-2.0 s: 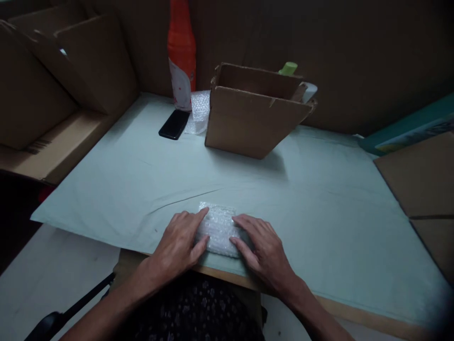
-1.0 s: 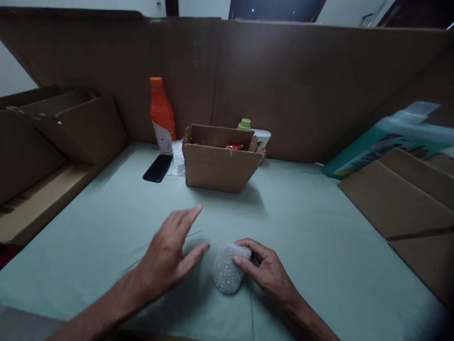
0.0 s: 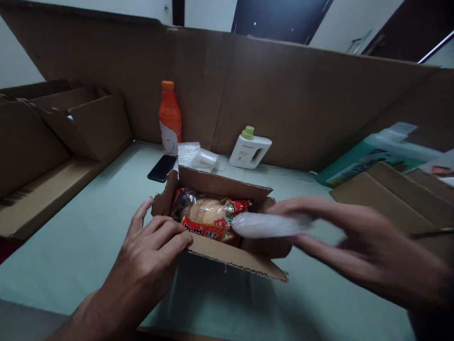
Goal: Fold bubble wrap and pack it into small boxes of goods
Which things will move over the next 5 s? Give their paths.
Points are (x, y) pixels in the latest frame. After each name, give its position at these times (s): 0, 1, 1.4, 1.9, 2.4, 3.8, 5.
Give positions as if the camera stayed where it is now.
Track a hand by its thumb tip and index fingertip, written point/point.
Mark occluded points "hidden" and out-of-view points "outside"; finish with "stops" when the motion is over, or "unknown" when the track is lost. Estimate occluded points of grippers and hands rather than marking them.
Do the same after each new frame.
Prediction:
bubble wrap strip: (270, 225) (250, 228) (245, 229) (245, 229) hidden hidden hidden
small cardboard box with red snack bag: (216, 225) (235, 210) (210, 213) (200, 209) (368, 206) (359, 198) (359, 198)
small cardboard box with white carton: (96, 123) (96, 123) (96, 123) hidden hidden (87, 118) (150, 208)
left hand: (176, 239)/(193, 241) (201, 231)/(190, 201) (175, 244)/(168, 220) (187, 237)/(178, 210) (194, 249)/(194, 227) (67, 105)/(46, 96) (115, 243)/(108, 217)
right hand: (285, 230)/(272, 216) (251, 250)/(252, 241) (236, 269)/(240, 236) (242, 267)/(262, 206) (350, 223)/(419, 229) (175, 240)/(167, 233) (186, 232)/(181, 205)

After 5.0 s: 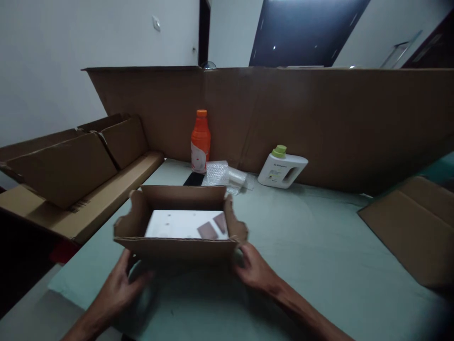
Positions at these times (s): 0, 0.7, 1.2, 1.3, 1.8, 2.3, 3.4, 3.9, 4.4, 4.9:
small cardboard box with white carton: (182, 227) (204, 228) (216, 228) (215, 228) (232, 204) (230, 202) (238, 202) stops
bubble wrap strip: (226, 176) (233, 175) (246, 179) (246, 179) (246, 179) (250, 169) (275, 309) (225, 277) (221, 275) (234, 290)
right hand: (220, 260)/(213, 228) (250, 173)/(249, 173) (285, 203)/(284, 206) (279, 214)/(277, 213) (279, 217)/(259, 213) (275, 186)/(276, 189) unknown

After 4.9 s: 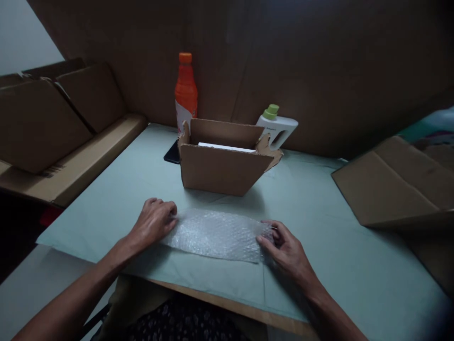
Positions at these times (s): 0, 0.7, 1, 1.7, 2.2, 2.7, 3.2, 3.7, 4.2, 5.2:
small cardboard box with white carton: (224, 159) (237, 157) (235, 147) stops
bubble wrap strip: (216, 235) (213, 234) (213, 234) (219, 273) (209, 265) (205, 236) (206, 239) (205, 239) (205, 229) (218, 260)
left hand: (171, 219)/(174, 216) (197, 175)/(200, 163) (195, 176)/(193, 160) (198, 199)/(210, 197) (175, 330)/(202, 291) (191, 257)/(192, 229) (193, 276)/(196, 249) (193, 284)/(198, 254) (195, 261)/(199, 240) (213, 263)/(196, 217)
right hand: (258, 233)/(259, 223) (245, 184)/(251, 181) (249, 182)/(252, 173) (248, 292)/(242, 252) (245, 300)/(228, 292) (231, 287)/(218, 270) (212, 263)/(203, 255) (216, 275)/(206, 268) (215, 266)/(209, 254) (227, 271)/(215, 226)

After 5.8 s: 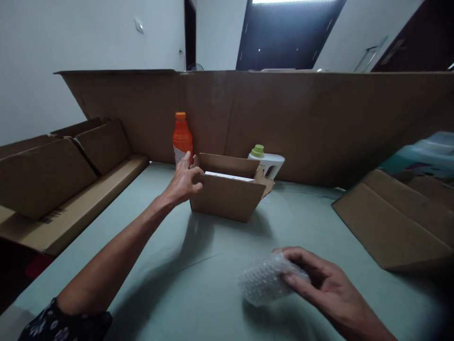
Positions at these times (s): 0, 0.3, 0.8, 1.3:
small cardboard box with white carton: (227, 188) (224, 203) (231, 232) (227, 231)
bubble wrap strip: (271, 278) (235, 249) (182, 204) (182, 215)
left hand: (198, 184)/(203, 173) (188, 220)/(196, 220) (179, 241)/(188, 237) (179, 241)/(188, 236)

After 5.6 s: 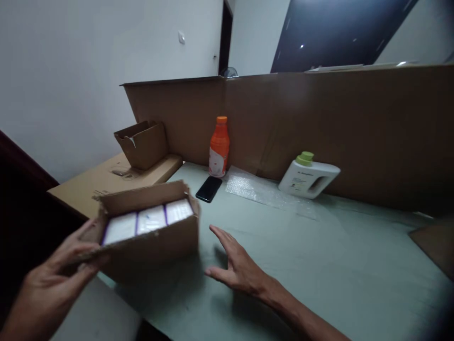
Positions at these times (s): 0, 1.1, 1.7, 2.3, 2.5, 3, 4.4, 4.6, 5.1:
small cardboard box with tissue packs: hidden (239, 240) (244, 236) (260, 201) (260, 201) (260, 201) (270, 199) stops
bubble wrap strip: (268, 192) (281, 205) (407, 291) (404, 306) (414, 315) (275, 293) (261, 285) (262, 285) (261, 299)
right hand: (210, 270)/(210, 227) (311, 224)/(305, 227) (294, 294)/(283, 253) (306, 250)/(301, 237) (326, 273)/(315, 270) (251, 298)/(241, 283) (303, 264)/(297, 247) (324, 307)/(322, 301) (320, 284)/(318, 261)

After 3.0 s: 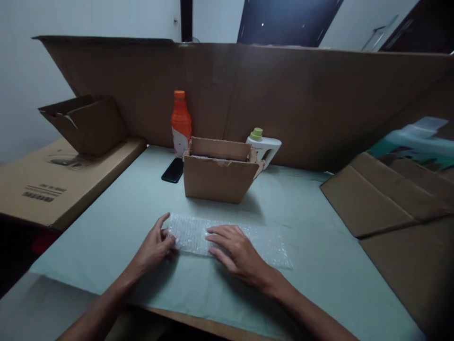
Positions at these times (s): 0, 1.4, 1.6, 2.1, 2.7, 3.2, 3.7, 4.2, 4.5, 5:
small cardboard box with tissue packs: (220, 171) (228, 168) (227, 169) (227, 169) (229, 163) (226, 165) stops
bubble wrap strip: (227, 241) (222, 239) (222, 239) (221, 249) (221, 249) (223, 275) (218, 263) (214, 240) (207, 248) (201, 245)
left hand: (177, 230)/(169, 211) (195, 189)/(190, 168) (177, 213)/(176, 202) (176, 214)/(170, 207) (193, 191)/(191, 172) (185, 210)/(187, 210) (200, 310)/(208, 258) (199, 260)/(205, 233) (205, 291)/(210, 258) (199, 284)/(205, 259)
right hand: (208, 249)/(202, 240) (251, 216)/(248, 205) (263, 242)/(263, 238) (260, 227)/(261, 211) (251, 195)/(248, 187) (261, 308)/(253, 267) (247, 316)/(227, 300) (230, 291)/(219, 277) (226, 278)/(215, 274) (219, 273)/(208, 266)

